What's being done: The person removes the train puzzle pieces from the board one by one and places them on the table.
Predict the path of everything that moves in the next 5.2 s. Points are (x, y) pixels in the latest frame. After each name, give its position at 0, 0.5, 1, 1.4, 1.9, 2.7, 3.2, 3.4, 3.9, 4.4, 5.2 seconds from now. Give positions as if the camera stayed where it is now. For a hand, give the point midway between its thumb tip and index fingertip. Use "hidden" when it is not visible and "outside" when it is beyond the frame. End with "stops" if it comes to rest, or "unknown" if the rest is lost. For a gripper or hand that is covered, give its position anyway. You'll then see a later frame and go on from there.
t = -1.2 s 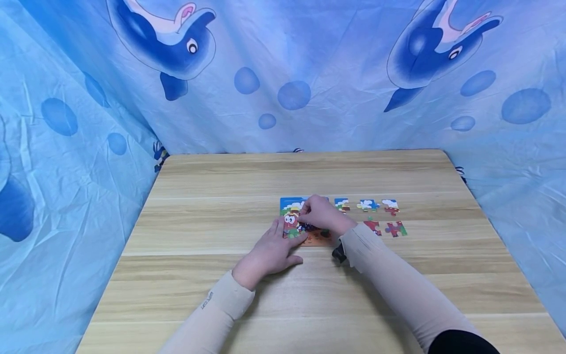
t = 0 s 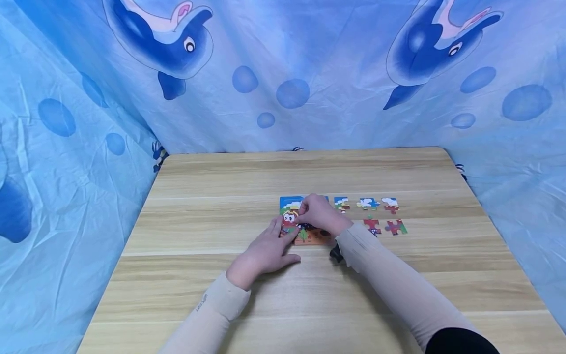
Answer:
train face puzzle piece: (291, 217) (290, 215) (320, 210) (341, 214) (347, 223) (345, 223) (344, 222) hidden hidden hidden hidden
right hand: (292, 221) (292, 217) (321, 211) (340, 213) (347, 220) (345, 221) (339, 223) (327, 230) (315, 233) stops

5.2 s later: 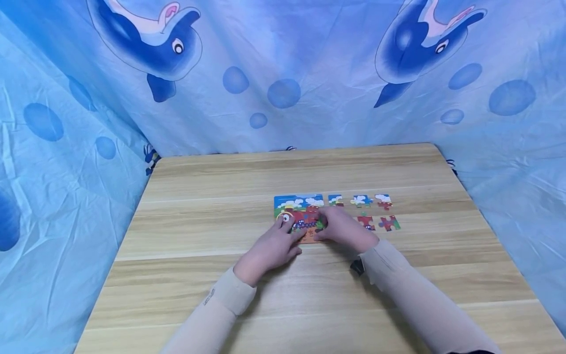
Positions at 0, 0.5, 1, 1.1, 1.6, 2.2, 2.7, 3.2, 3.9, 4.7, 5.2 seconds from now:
cactus and rock corner puzzle piece: (317, 234) (317, 234) (317, 234) (317, 234) (326, 233) (372, 236) (403, 245) stops
right hand: (308, 231) (308, 230) (310, 229) (311, 227) (321, 225) (370, 230) (397, 240) (400, 243) (396, 236) (321, 231) (300, 234)

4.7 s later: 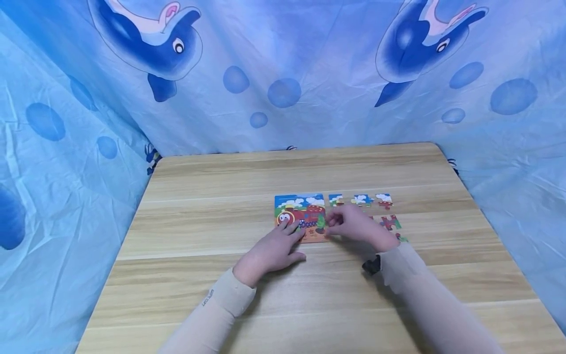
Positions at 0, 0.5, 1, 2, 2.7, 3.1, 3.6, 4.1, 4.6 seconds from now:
cactus and wheel edge puzzle piece: (306, 238) (306, 238) (300, 235) (298, 232) (332, 233) (359, 240) (370, 246) stops
left hand: (301, 245) (294, 245) (287, 243) stops
right hand: (321, 230) (300, 233) (301, 233) (301, 230) (335, 231) (364, 236) (374, 243) (373, 243) (373, 238)

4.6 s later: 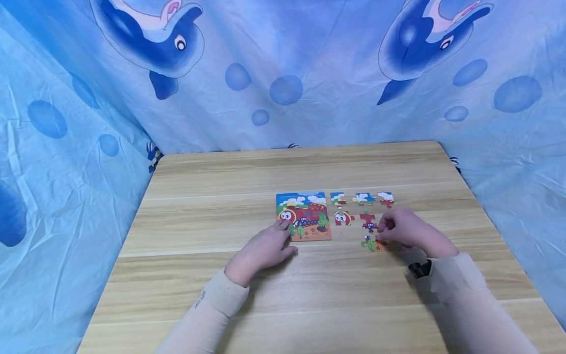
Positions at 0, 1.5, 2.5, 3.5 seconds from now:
right hand: (375, 237) (284, 235) (285, 230) (286, 225)

